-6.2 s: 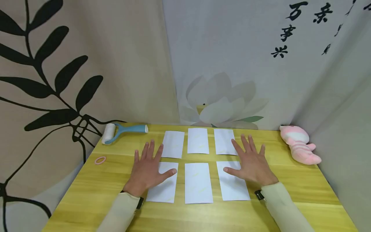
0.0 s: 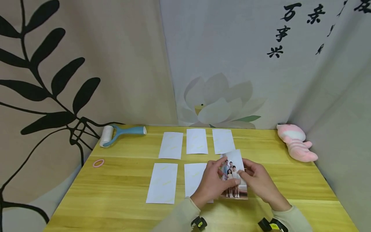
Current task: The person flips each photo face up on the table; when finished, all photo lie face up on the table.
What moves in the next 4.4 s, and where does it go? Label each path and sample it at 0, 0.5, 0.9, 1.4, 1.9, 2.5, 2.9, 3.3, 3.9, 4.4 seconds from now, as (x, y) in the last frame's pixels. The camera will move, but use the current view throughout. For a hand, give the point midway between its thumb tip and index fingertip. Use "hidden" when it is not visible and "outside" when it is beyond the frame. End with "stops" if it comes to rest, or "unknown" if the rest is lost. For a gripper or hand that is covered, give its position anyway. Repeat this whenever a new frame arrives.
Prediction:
left hand: (230, 167) (221, 168) (217, 170) (218, 176) (220, 175) (213, 174) (191, 175) (182, 176) stops
right hand: (233, 163) (235, 164) (237, 164) (238, 170) (238, 173) (237, 170) (231, 167) (221, 168) (207, 172) (203, 175)

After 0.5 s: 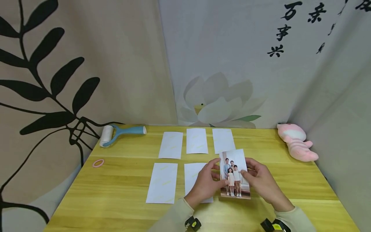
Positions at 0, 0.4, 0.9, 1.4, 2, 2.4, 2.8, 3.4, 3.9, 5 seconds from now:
family photo: (234, 174) (233, 175) (233, 179) stops
left hand: (221, 168) (217, 170) (218, 176) (220, 175) (213, 174) (191, 174) (182, 176) stops
right hand: (236, 164) (238, 164) (238, 169) (238, 173) (237, 170) (231, 167) (222, 168) (207, 172) (203, 175) (199, 188)

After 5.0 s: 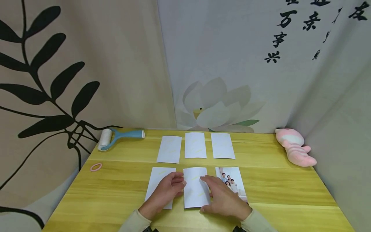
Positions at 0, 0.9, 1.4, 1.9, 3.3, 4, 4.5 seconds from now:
left hand: (181, 178) (185, 181) (188, 176) (197, 172) (188, 174) (182, 176) (184, 179)
right hand: (197, 193) (197, 192) (196, 184) (197, 174) (199, 176) (204, 173) (206, 177)

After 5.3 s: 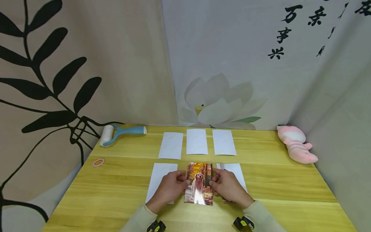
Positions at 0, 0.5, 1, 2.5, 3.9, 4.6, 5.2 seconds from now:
family photo: (162, 183) (162, 183) (162, 183) (165, 182) (164, 181) (163, 178) (166, 174)
left hand: (185, 177) (184, 177) (170, 174) (153, 171) (153, 173) (156, 171) (160, 168)
right hand: (207, 175) (204, 174) (194, 173) (170, 181) (165, 190) (164, 190) (166, 177)

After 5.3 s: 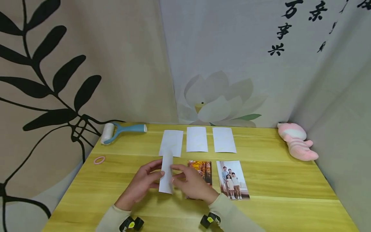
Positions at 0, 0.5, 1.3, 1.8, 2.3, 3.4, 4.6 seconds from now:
family photo: (166, 171) (172, 172) (175, 173) (171, 173) (166, 176) (163, 181) (163, 181)
left hand: (162, 165) (172, 168) (174, 169) (159, 165) (153, 168) (150, 172) (175, 157)
right hand: (167, 172) (171, 167) (178, 165) (177, 167) (175, 167) (173, 176) (195, 162)

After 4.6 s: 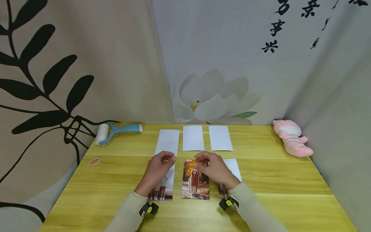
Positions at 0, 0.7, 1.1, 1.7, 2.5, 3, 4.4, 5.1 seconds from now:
left hand: (171, 157) (194, 144) (204, 142) (210, 143) (210, 142) (210, 141) (224, 138) (220, 141)
right hand: (191, 162) (210, 145) (220, 140) (221, 143) (222, 145) (221, 146) (222, 132) (223, 135)

